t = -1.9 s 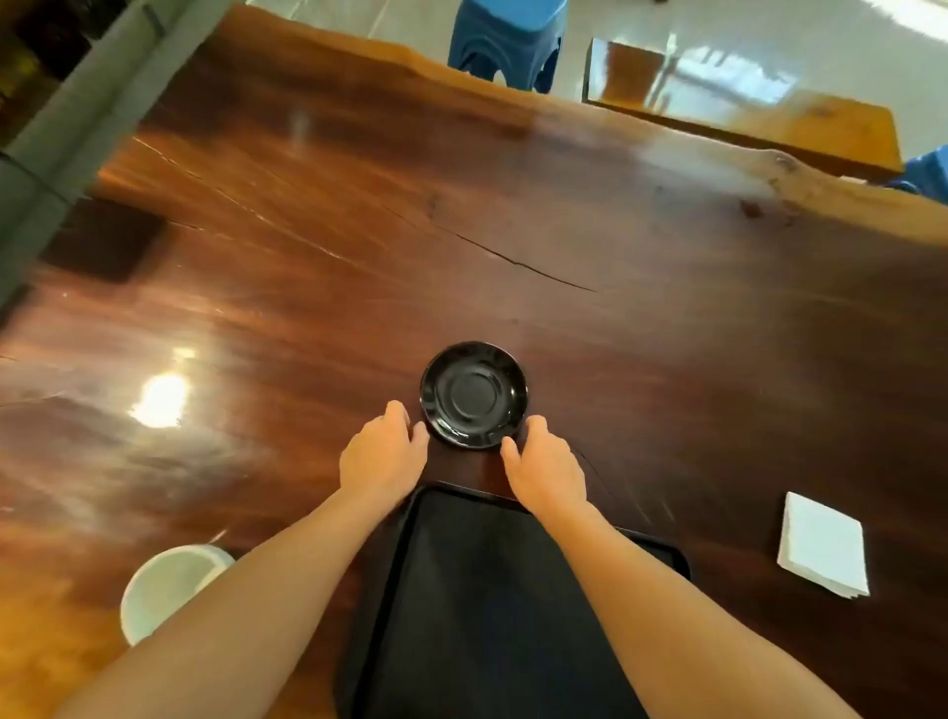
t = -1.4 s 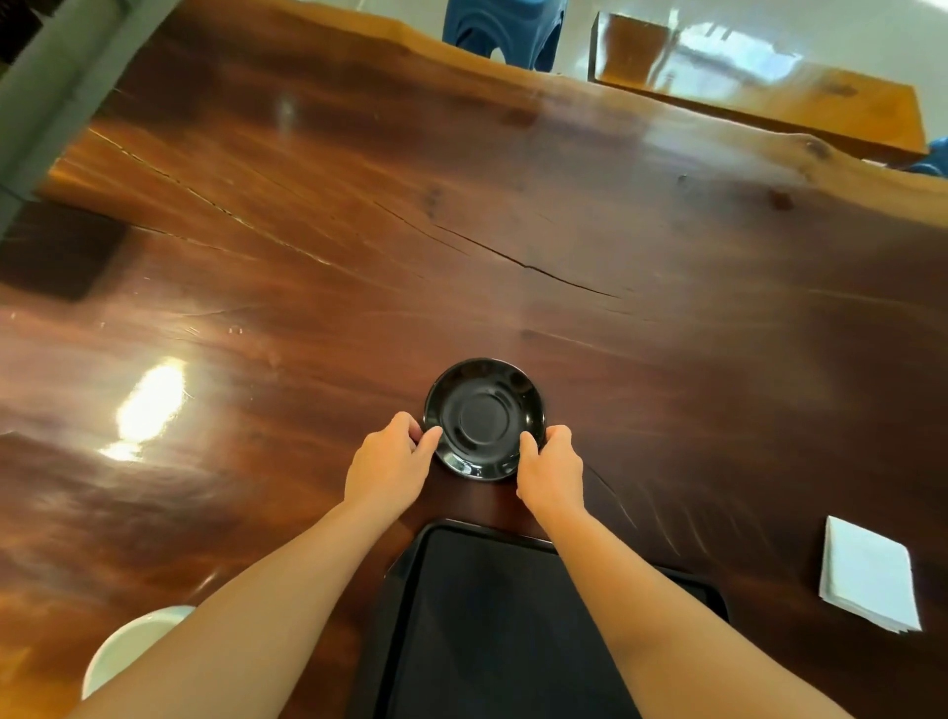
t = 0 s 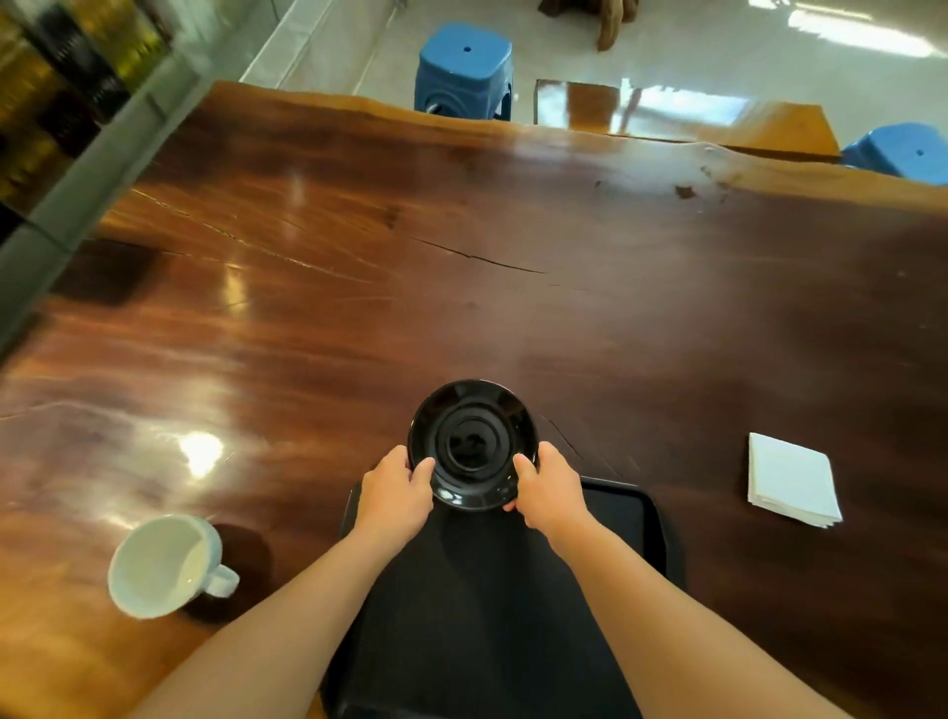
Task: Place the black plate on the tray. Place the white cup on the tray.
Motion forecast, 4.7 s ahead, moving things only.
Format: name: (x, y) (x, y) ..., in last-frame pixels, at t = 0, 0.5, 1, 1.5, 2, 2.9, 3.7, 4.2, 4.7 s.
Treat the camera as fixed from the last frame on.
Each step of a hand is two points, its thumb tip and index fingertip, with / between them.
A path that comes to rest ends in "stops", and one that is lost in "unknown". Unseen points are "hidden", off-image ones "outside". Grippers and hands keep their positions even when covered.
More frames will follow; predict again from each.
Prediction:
black plate: (472, 443) (462, 508) (443, 541) (439, 539) (437, 529) (438, 520) stops
left hand: (428, 455)/(417, 482) (413, 526)/(400, 559) (396, 560)/(385, 596) (393, 556)/(378, 588) (389, 545)/(377, 568) (395, 536)/(386, 561) unknown
right hand: (520, 457)/(523, 473) (514, 512)/(516, 530) (495, 539)/(495, 556) (486, 540)/(485, 556) (483, 534)/(483, 552) (484, 534)/(482, 543) (494, 582)/(490, 566) (441, 606)/(439, 604) (288, 622)/(298, 610)

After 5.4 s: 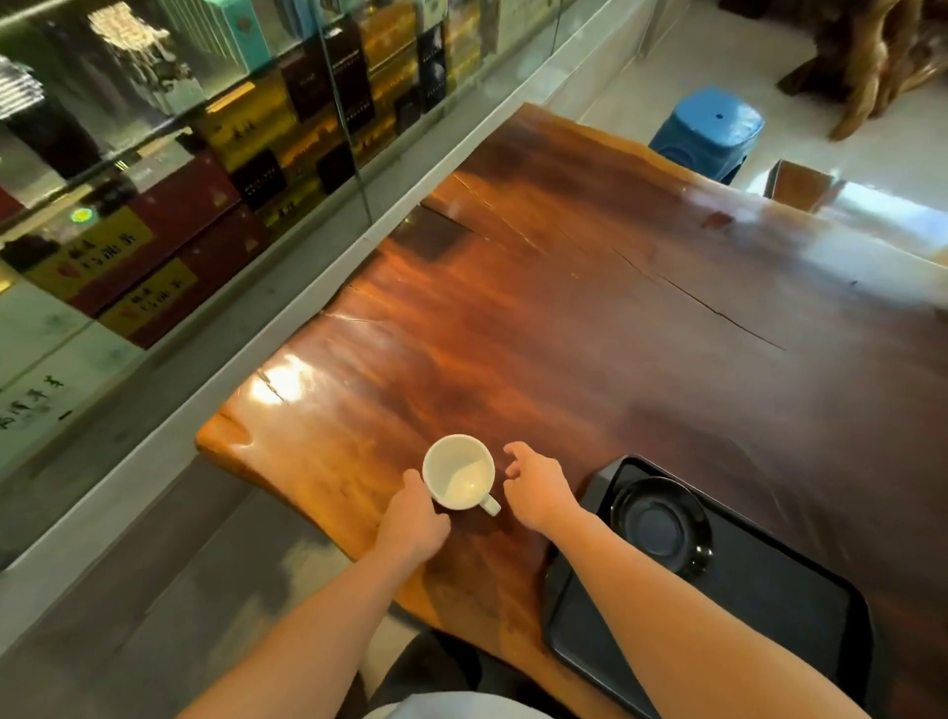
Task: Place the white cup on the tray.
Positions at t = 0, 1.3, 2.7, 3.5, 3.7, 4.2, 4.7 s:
white cup: (459, 471) (572, 489) (835, 638) (812, 623) (806, 619) (801, 616) (795, 616)
left hand: (443, 516)/(428, 485) (574, 530)/(574, 459) (823, 690)/(826, 600) (817, 670)/(814, 595) (806, 660)/(809, 595) (796, 651)/(807, 590) (791, 645)/(789, 564)
right hand: (513, 477)/(508, 443) (568, 511)/(596, 474) (830, 671)/(856, 622) (806, 653)/(829, 612) stops

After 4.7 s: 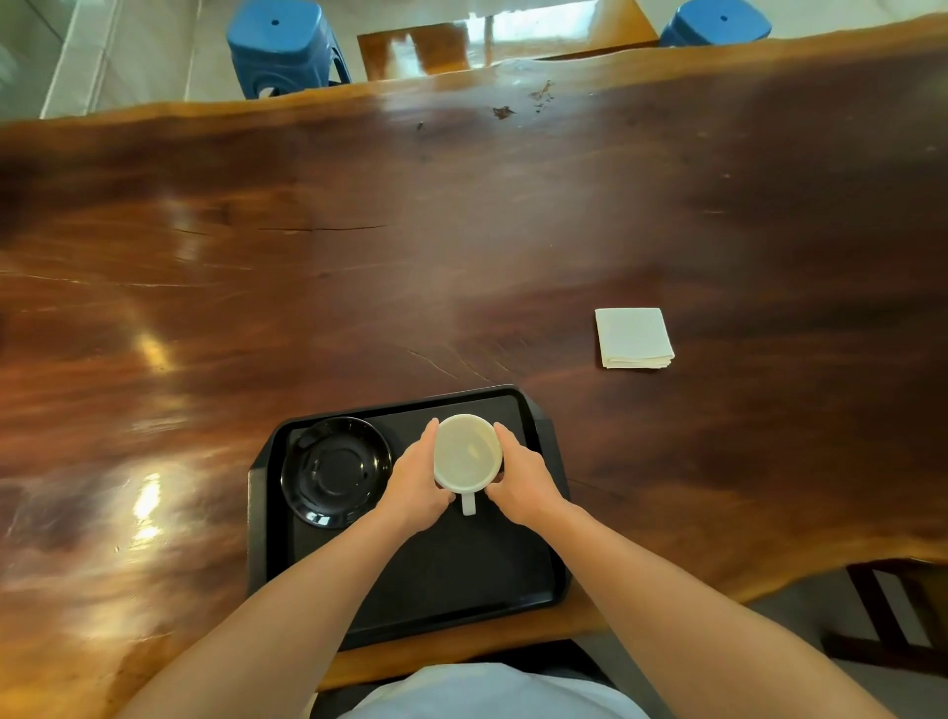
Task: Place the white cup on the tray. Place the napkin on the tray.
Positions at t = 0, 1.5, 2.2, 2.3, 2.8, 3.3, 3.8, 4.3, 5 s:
folded white napkin: (634, 338) (634, 338) (629, 338) (629, 345) (617, 370) (537, 390) (448, 442) (395, 505) (354, 577)
left hand: (461, 484)/(437, 418) (580, 363)/(577, 366) (605, 349)/(590, 330) (602, 352)/(587, 333) (590, 370)/(583, 357) (534, 392)/(529, 381) (443, 465)/(441, 437) (387, 536)/(378, 497) (349, 624)/(347, 594)
right hand: (479, 481)/(482, 432) (637, 358)/(635, 364) (649, 347)/(665, 348) (646, 356)/(661, 354) (619, 383)/(623, 370) (544, 405)/(543, 382) (469, 468)/(466, 443) (420, 526)/(422, 498) (394, 614)/(384, 581)

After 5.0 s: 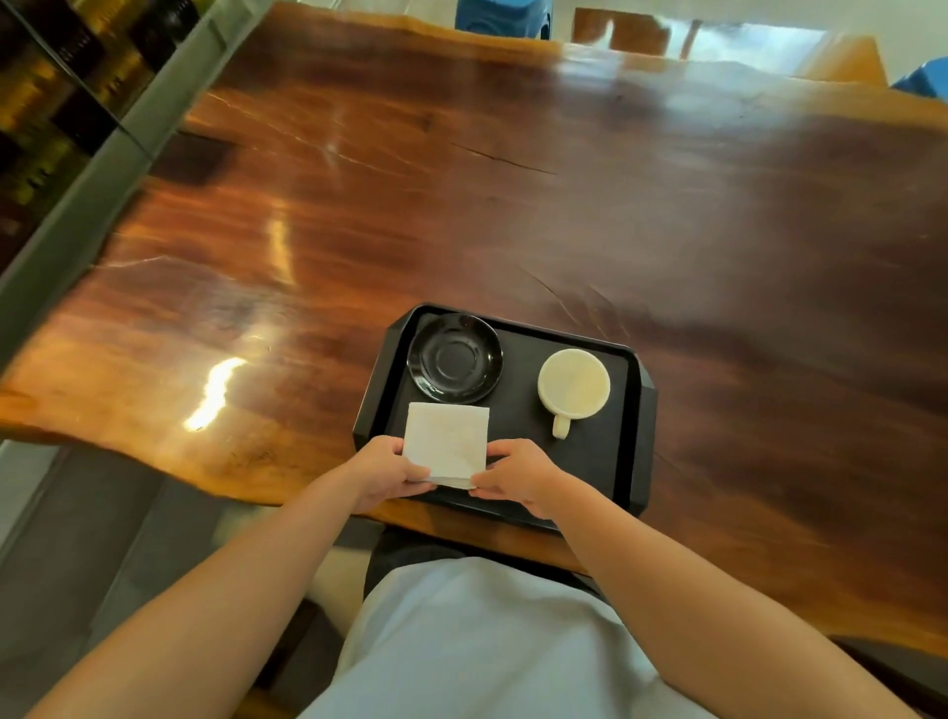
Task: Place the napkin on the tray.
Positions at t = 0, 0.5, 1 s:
left hand: (432, 476)/(433, 456) (422, 477)/(418, 463) (413, 464)/(408, 445)
right hand: (471, 484)/(467, 459) (462, 497)/(469, 491) (473, 491)/(472, 485)

